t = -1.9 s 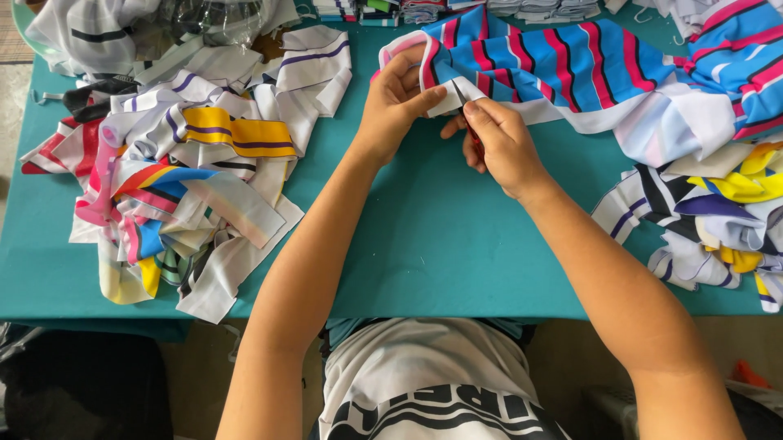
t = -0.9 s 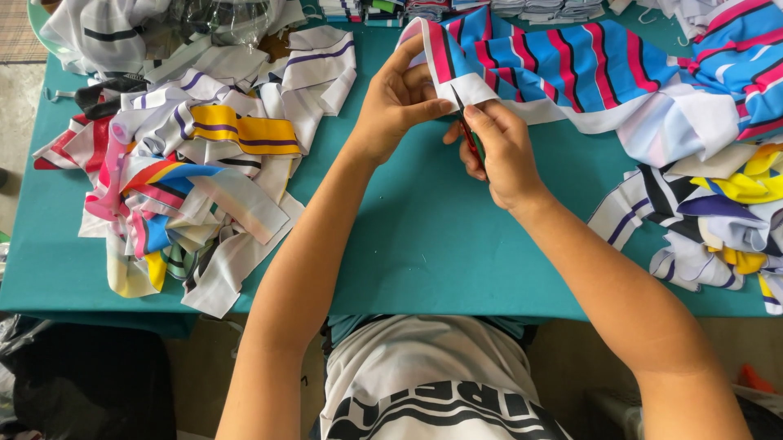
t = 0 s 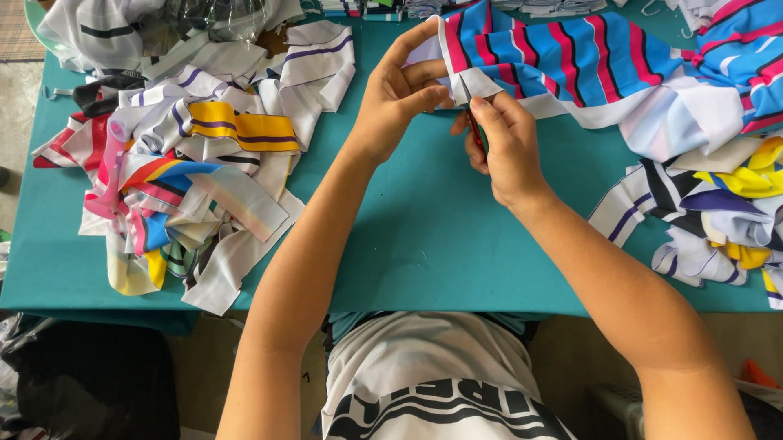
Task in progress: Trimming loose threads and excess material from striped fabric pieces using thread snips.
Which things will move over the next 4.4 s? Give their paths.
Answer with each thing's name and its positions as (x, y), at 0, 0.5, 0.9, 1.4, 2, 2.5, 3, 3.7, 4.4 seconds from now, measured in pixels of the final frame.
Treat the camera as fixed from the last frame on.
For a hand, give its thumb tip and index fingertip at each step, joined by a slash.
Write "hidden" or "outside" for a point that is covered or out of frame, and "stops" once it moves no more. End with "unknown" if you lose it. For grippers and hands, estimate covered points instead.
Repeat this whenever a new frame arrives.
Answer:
thread snips with red and green handles: (473, 117) (469, 120) (469, 121) (469, 123) (469, 125) (471, 127) (470, 125) (441, 125) (486, 126)
left hand: (447, 89)/(439, 24) (453, 91)/(437, 32) (449, 87)/(429, 24) (447, 85)/(425, 21) (445, 86)/(421, 18) (444, 83)/(417, 16) (443, 84)/(425, 23) (422, 63)/(419, 18) (444, 80)/(438, 32)
right hand: (476, 99)/(463, 114) (468, 104)/(454, 109) (467, 103)/(451, 108) (469, 104)/(449, 110) (468, 105)/(452, 114) (469, 105)/(449, 114) (467, 107)/(454, 117) (445, 127)/(442, 138) (492, 92)/(474, 110)

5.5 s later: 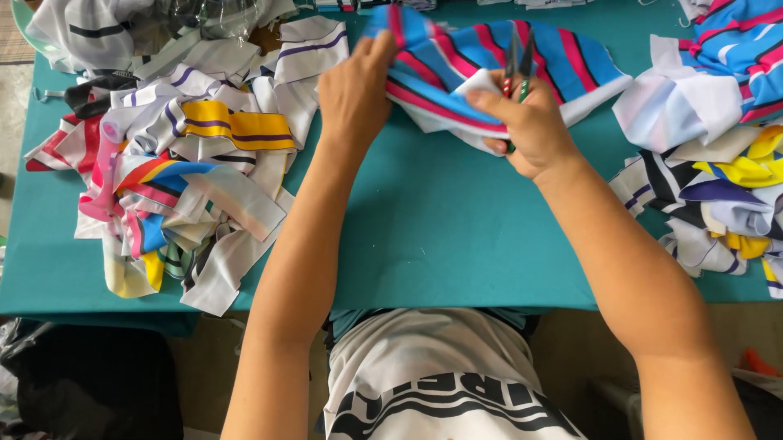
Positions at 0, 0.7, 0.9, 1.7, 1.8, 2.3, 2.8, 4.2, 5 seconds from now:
blue and pink striped fabric piece with white trim: (471, 67) (425, 99) (430, 76) (432, 93) (436, 73) (436, 108) (499, 80) (477, 93) (492, 48)
thread snips with red and green handles: (516, 76) (516, 72) (507, 76) (514, 85) (527, 59) (552, 57) hidden (617, 79) (647, 44)
left hand: (378, 71)/(384, 51) (478, 118)/(480, 58) (469, 119)/(464, 119) outside/(443, 26) outside/(403, 20) (407, 63)/(407, 71) unknown
right hand: (467, 94)/(476, 95) (477, 96)/(462, 92) (462, 112)/(455, 95) (466, 92)/(487, 100) (491, 68)/(507, 82) (504, 76)/(505, 58) (435, 148)/(455, 157) (591, 107)/(600, 83) (640, 47)/(635, 34)

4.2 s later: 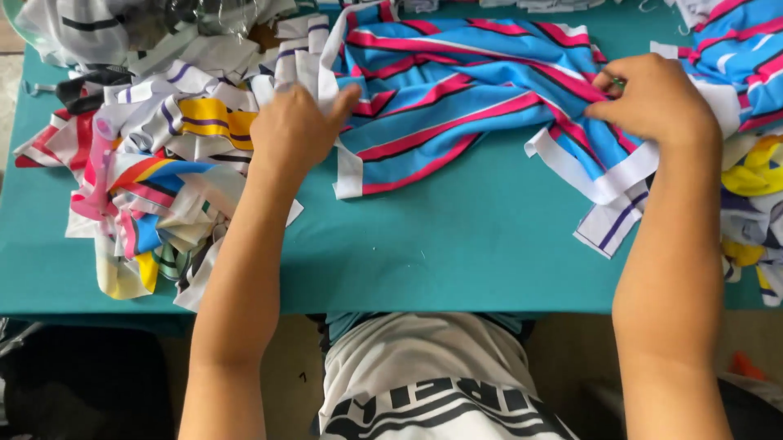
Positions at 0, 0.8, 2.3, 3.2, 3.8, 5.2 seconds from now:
blue and pink striped fabric piece with white trim: (477, 98) (493, 53) (513, 57) (520, 47) (532, 50) (528, 60)
thread snips with red and green handles: (615, 87) (646, 53) (554, 75) (541, 73) (505, 89) (443, 120)
left hand: (359, 94)/(309, 112) (374, 90)/(362, 29) (429, 64)/(438, 28) (448, 100)/(464, 103) (418, 83)/(431, 66) (414, 83)/(399, 28)
right hand: (589, 114)/(598, 90) (639, 55)/(634, 42) (508, 74)/(520, 38) (496, 75)/(490, 75) (466, 94)/(464, 93) (440, 130)/(426, 122)

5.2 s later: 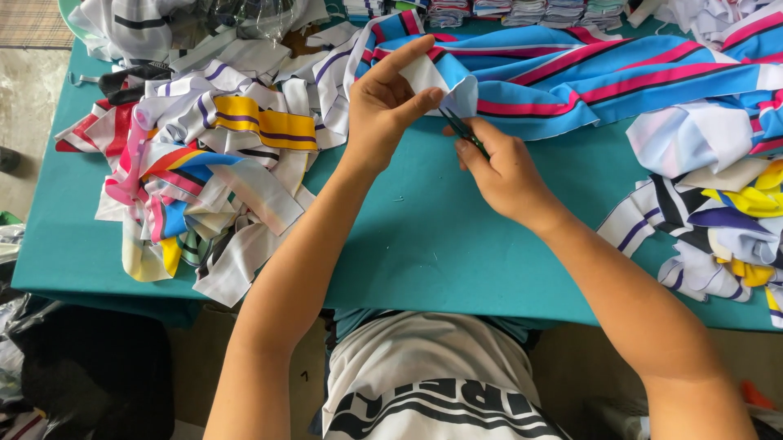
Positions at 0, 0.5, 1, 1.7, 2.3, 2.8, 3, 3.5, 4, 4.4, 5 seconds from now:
blue and pink striped fabric piece with white trim: (551, 79) (562, 77) (559, 78) (559, 77) (558, 77) (558, 77) (556, 78) (557, 72) (565, 78) (565, 80) (530, 85)
thread snips with red and green handles: (465, 132) (475, 123) (477, 122) (477, 121) (476, 120) (476, 121) (478, 122) (512, 107) (525, 114) (500, 120) (624, 66)
left hand: (440, 96)/(430, 44) (464, 112)/(454, 59) (463, 111)/(452, 59) (461, 108)/(449, 56) (466, 112)/(455, 58) (469, 114)/(459, 61) (472, 118)/(463, 65) (480, 133)/(484, 85) (417, 111)/(410, 91) (446, 126)/(459, 122) (403, 108)/(400, 96)
right hand: (462, 141)/(448, 133) (483, 113)/(458, 132) (483, 112)/(460, 131) (483, 114)/(465, 136) (483, 114)/(478, 149) (483, 114)/(488, 154) (484, 114)/(489, 153) (484, 119)/(500, 137) (490, 117)/(492, 127) (462, 141)/(473, 144) (590, 93)/(586, 94)

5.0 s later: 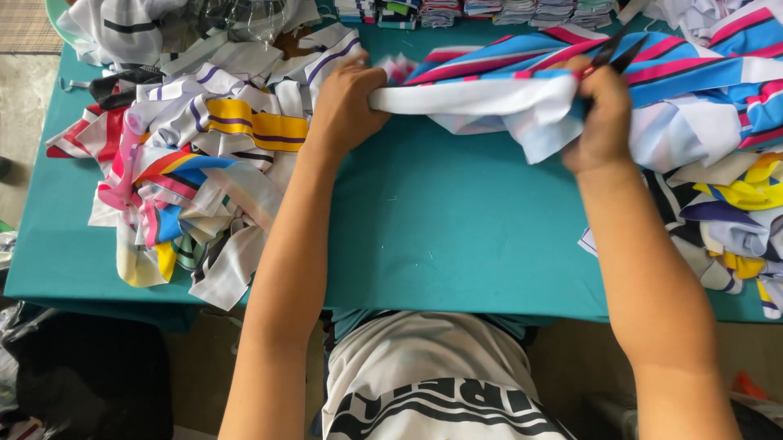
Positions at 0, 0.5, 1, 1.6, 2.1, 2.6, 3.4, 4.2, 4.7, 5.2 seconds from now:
blue and pink striped fabric piece with white trim: (520, 79) (538, 131) (474, 133) (423, 157) (408, 174) (390, 144) (353, 156) stops
thread snips with red and green handles: (612, 57) (690, 34) (665, 35) (552, 81) (500, 108) (506, 113) (503, 137) (522, 88) (504, 109) (508, 119)
left hand: (395, 104)/(391, 93) (502, 125)/(512, 82) (402, 171)/(381, 170) (365, 95)/(359, 94) (479, 138)/(486, 90) (353, 22)/(358, 39) (482, 133)/(483, 123) (459, 114)/(486, 108) (466, 124)/(474, 100) (469, 139)/(474, 109)
right hand: (579, 86)/(575, 87) (650, 54)/(635, 51) (625, 54)/(613, 48) (532, 85)/(536, 80) (471, 133)/(468, 119) (478, 140)/(480, 135) (480, 162)/(482, 153) (504, 103)/(498, 107) (513, 91)/(520, 126) (475, 110)/(520, 136)

